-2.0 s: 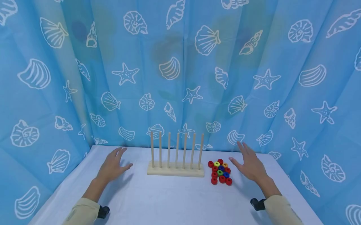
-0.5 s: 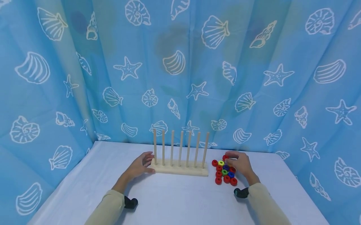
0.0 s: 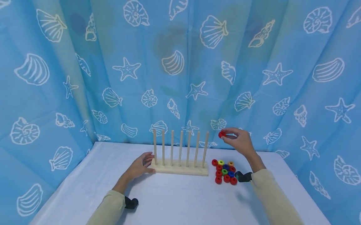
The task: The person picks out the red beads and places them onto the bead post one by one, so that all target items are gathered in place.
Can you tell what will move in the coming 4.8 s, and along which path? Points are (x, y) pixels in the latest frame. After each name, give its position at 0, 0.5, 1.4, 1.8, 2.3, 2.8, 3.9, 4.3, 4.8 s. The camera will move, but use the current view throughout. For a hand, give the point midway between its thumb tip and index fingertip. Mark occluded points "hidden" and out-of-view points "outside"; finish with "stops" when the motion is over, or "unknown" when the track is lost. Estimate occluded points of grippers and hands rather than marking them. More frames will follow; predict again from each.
red bead: (222, 134) (211, 129) (207, 137) (205, 149) (203, 161) (202, 166) stops
right hand: (223, 133) (212, 128) (209, 136) (207, 147) (205, 159) (204, 163) (233, 161) (235, 166) (233, 166)

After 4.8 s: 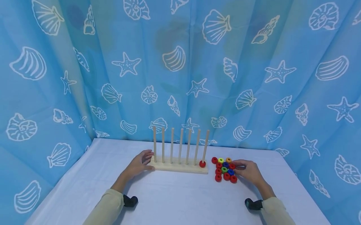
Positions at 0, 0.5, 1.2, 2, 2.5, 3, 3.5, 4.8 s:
red bead: (232, 166) (233, 165) (230, 147) (213, 128) (209, 128) (208, 134) (205, 147) (203, 161)
right hand: (233, 165) (233, 162) (230, 146) (215, 128) (212, 128) (210, 133) (208, 145) (206, 159)

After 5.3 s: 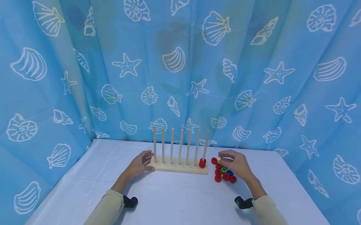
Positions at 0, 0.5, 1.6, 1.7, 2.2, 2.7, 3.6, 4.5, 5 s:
red bead: (233, 179) (233, 179) (233, 179) (234, 178) (235, 178) (234, 177) (232, 167) (218, 131) (212, 128)
right hand: (220, 156) (236, 168) (234, 175) (234, 175) (234, 174) (233, 174) (232, 164) (218, 131) (213, 128)

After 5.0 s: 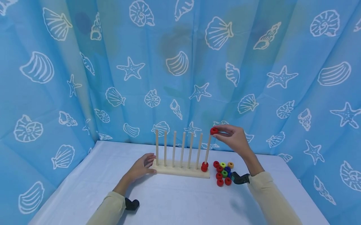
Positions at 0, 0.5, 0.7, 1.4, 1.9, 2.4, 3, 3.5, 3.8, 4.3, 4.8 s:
red bead: (214, 131) (211, 132) (210, 135) (208, 149) (206, 157) (206, 160) stops
right hand: (216, 131) (213, 132) (212, 135) (210, 148) (209, 154) (208, 158) (208, 159) (208, 159) (208, 160) (217, 159) (228, 167)

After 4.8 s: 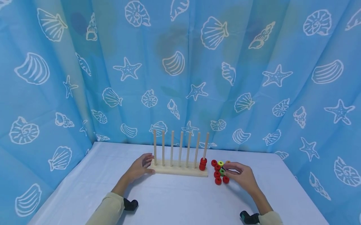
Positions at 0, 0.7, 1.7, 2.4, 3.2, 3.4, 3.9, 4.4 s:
red bead: (226, 179) (226, 179) (226, 179) (227, 178) (224, 164) (223, 160) (220, 142) (214, 130)
right hand: (225, 166) (229, 172) (226, 175) (227, 175) (223, 162) (222, 157) (221, 140) (215, 129)

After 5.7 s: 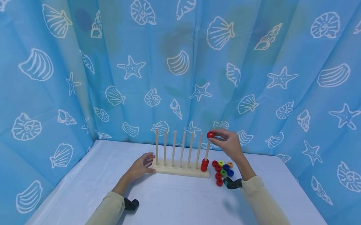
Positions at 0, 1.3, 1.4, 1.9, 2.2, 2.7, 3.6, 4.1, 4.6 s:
red bead: (210, 135) (206, 156) stops
right hand: (212, 134) (208, 153) (208, 154) (208, 155) (208, 156) (209, 156) (222, 169) (222, 174) (221, 177)

